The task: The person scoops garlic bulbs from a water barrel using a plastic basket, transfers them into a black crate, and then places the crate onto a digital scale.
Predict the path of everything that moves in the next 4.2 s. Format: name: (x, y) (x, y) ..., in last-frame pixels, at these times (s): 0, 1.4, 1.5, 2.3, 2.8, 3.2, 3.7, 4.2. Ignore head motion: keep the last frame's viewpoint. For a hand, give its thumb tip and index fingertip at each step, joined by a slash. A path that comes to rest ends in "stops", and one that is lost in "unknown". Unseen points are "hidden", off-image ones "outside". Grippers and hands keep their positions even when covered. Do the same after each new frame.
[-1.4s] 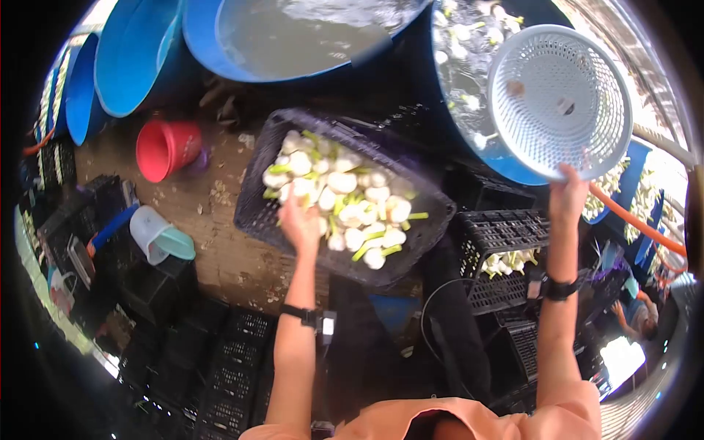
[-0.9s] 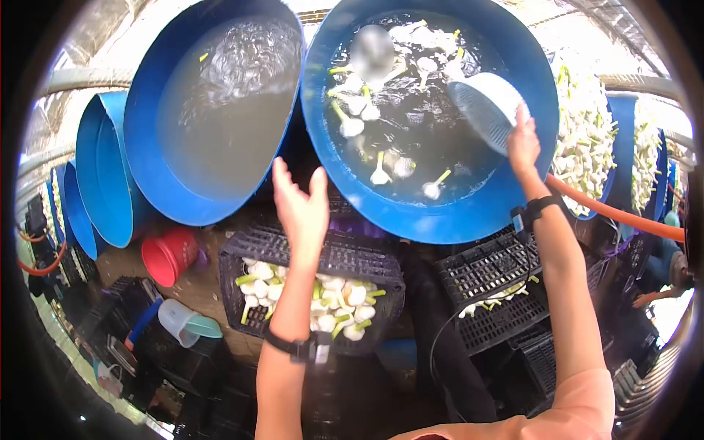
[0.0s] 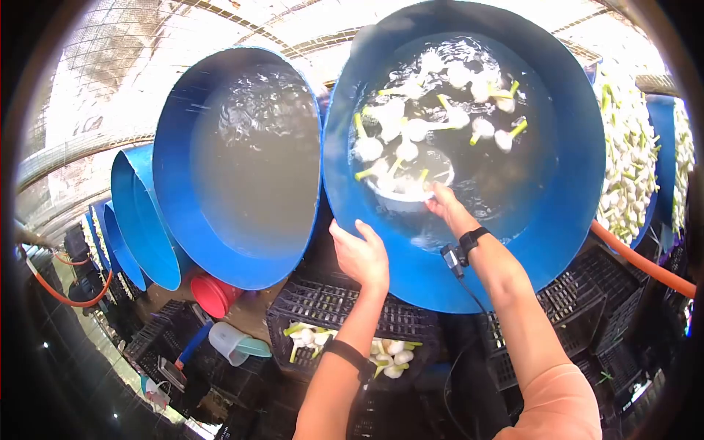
white plastic colander basket: (409, 179) (346, 355) (307, 380) (336, 346) (573, 143) (527, 91) (470, 114) (425, 101)
scoop of garlic bulbs: (394, 159) (355, 323) (321, 360) (325, 344) hidden hidden hidden hidden
scoop of garlic bulbs: hidden hidden hidden hidden (440, 147) (440, 147) (440, 147) (427, 93)
left hand: (358, 222)/(337, 220) (263, 377)/(271, 347) (267, 378)/(280, 354) (299, 362)/(293, 356) (288, 337)/(276, 332) (363, 214)/(318, 212) (369, 216)/(327, 204) (369, 216)/(328, 203)
right hand: (428, 185)/(423, 184) (405, 404)/(406, 390) (361, 411)/(342, 410) (384, 391)/(387, 382) (613, 203)/(635, 174) (551, 125)/(554, 98) (483, 136)/(497, 137) (448, 131)/(445, 122)

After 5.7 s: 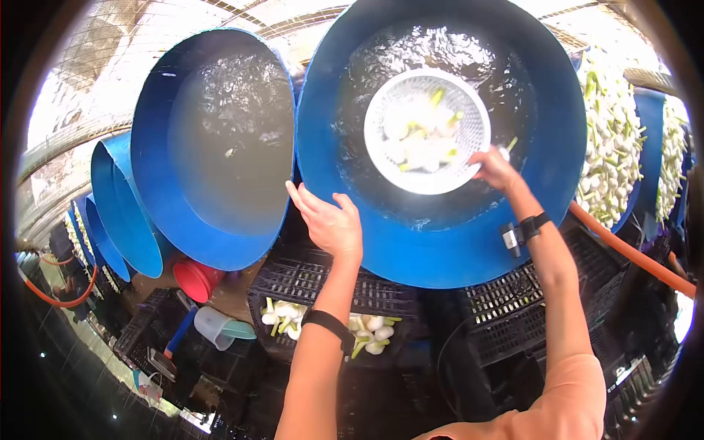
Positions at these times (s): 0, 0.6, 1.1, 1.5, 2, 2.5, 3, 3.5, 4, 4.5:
white plastic colander basket: (427, 131) (484, 160) (408, 176) (419, 141) (391, 264) (338, 350) (364, 326) (368, 320) (425, 285) (543, 117)
scoop of garlic bulbs: (422, 132) (483, 175) (408, 182) (415, 132) (412, 212) (341, 338) (356, 323) (356, 323) hidden hidden
left hand: (333, 194)/(299, 185) (335, 193)/(301, 184) (335, 194)/(299, 185) (336, 195)/(297, 186) (283, 332)/(280, 317) (311, 347)/(311, 337) (325, 345)/(307, 341) (317, 353)/(311, 345) (339, 343)/(321, 338) (337, 203)/(312, 204)
right hand: (470, 160)/(461, 147) (511, 171)/(515, 138) (442, 193)/(435, 184) (457, 179)/(451, 165) (441, 321)/(446, 297) (379, 362)/(380, 354) (405, 355)/(421, 336) (410, 350)/(428, 334) (456, 335)/(473, 310) (557, 161)/(574, 135)

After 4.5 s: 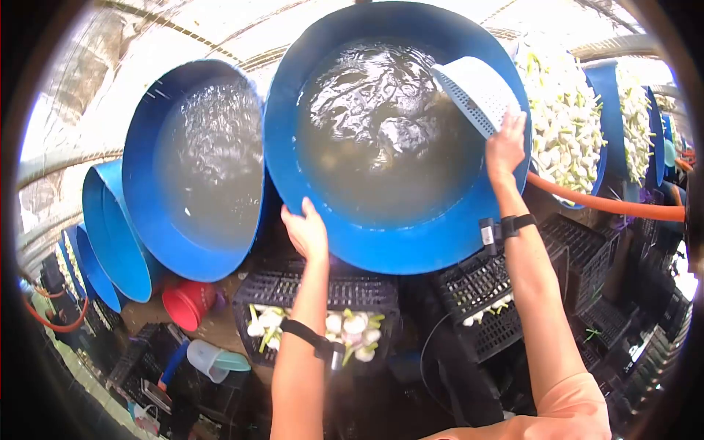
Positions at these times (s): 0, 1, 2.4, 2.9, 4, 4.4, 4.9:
white plastic colander basket: (480, 97) (404, 142) (447, 193) (378, 251) (405, 174) (417, 177) (439, 150)
handful of garlic bulbs: hidden hidden (422, 181) (362, 225) (340, 381) (325, 354) (317, 347)
left hand: (304, 199)/(283, 204) (299, 200)/(291, 204) (318, 207)/(284, 198) (367, 237)/(347, 200) (333, 369)/(319, 349) (322, 350)/(302, 356) (315, 359)/(294, 359)
right hand: (502, 133)/(511, 104) (416, 146)/(424, 143) (493, 225)/(486, 210) (433, 289)/(443, 244) (422, 196)/(414, 198) (429, 185)/(424, 189) (464, 152)/(471, 134)

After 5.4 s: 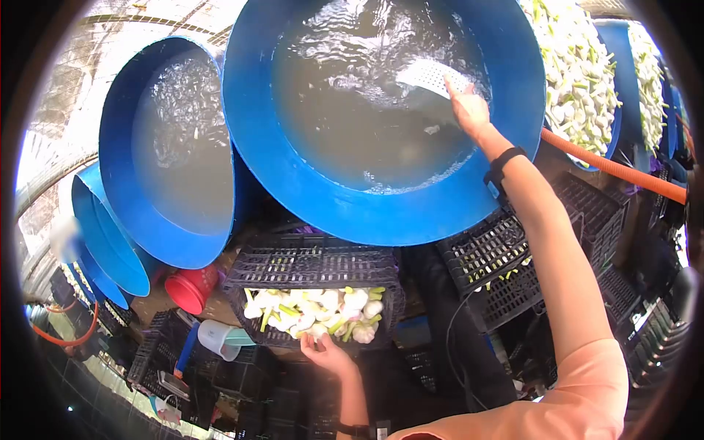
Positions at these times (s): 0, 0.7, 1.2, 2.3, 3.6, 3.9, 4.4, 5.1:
white plastic colander basket: (432, 86) (354, 140) (382, 148) (451, 126) (401, 70) (358, 99) (446, 89) (369, 177)
garlic bulb with stalk: hidden hidden (346, 148) (324, 305) hidden hidden hidden hidden
left hand: (323, 336)/(305, 333) (342, 327)/(324, 321) (351, 202)/(327, 168) (327, 310)/(322, 302) (302, 196)/(282, 198) (304, 196)/(282, 199) (304, 199)/(282, 199) (283, 345)/(284, 339)
right hand: (463, 99)/(446, 75) (374, 125)/(359, 109) (456, 153)/(442, 113) (493, 164)/(490, 153) (403, 94)/(422, 77) (383, 110)/(387, 111) (479, 89)/(467, 52) (433, 187)/(466, 175)

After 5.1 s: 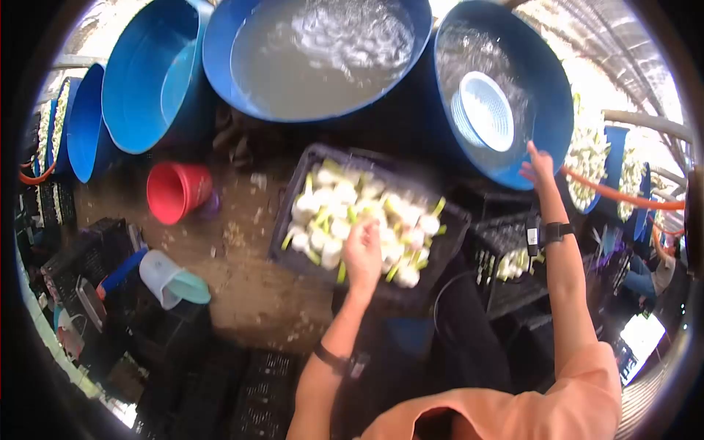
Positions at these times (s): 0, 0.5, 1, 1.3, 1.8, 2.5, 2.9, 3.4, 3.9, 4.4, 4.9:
black plastic crate of garlic: (368, 225) (368, 225) (368, 225) (368, 225) (368, 225) (368, 225) (375, 226) (398, 267) (416, 335) stops
left hand: (375, 229)/(375, 223) (337, 261)/(337, 251) (363, 278)/(365, 272) (362, 281)/(361, 272) (338, 255)/(323, 242) (314, 254)/(314, 232) (294, 206)/(295, 199) (345, 232)/(347, 226) (422, 321)/(424, 315) (430, 331)/(432, 327) (411, 321)/(415, 311)
right hand: (528, 143)/(535, 152) (426, 246)/(426, 237) (397, 268)/(408, 249) (393, 263)/(405, 251) (425, 273)/(437, 261) (440, 275)/(451, 271) (442, 261)/(446, 260) (436, 318)/(435, 319) (421, 376)/(420, 377) (407, 372)/(404, 374) (378, 382)/(377, 382)

